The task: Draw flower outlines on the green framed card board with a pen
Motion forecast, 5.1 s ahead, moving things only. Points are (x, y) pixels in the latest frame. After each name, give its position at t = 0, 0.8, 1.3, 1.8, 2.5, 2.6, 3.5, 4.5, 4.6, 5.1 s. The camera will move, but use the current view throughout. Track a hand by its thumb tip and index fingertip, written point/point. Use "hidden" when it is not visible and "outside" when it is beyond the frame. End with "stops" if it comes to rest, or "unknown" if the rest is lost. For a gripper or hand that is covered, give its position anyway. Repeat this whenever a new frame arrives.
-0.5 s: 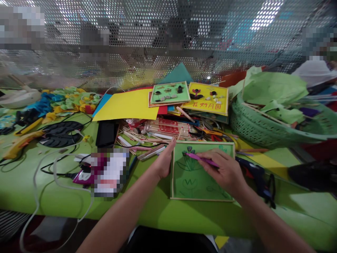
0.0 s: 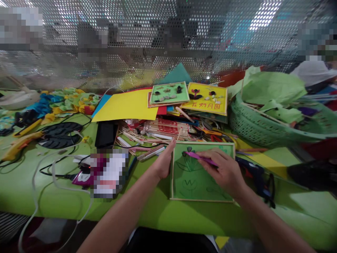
left hand: (175, 139)/(189, 144) (175, 138)/(190, 145) (173, 138)/(189, 145) (174, 138)/(189, 145) (175, 138)/(188, 142) (175, 138)/(189, 142) (174, 138)/(191, 144) (176, 138)/(194, 145) stops

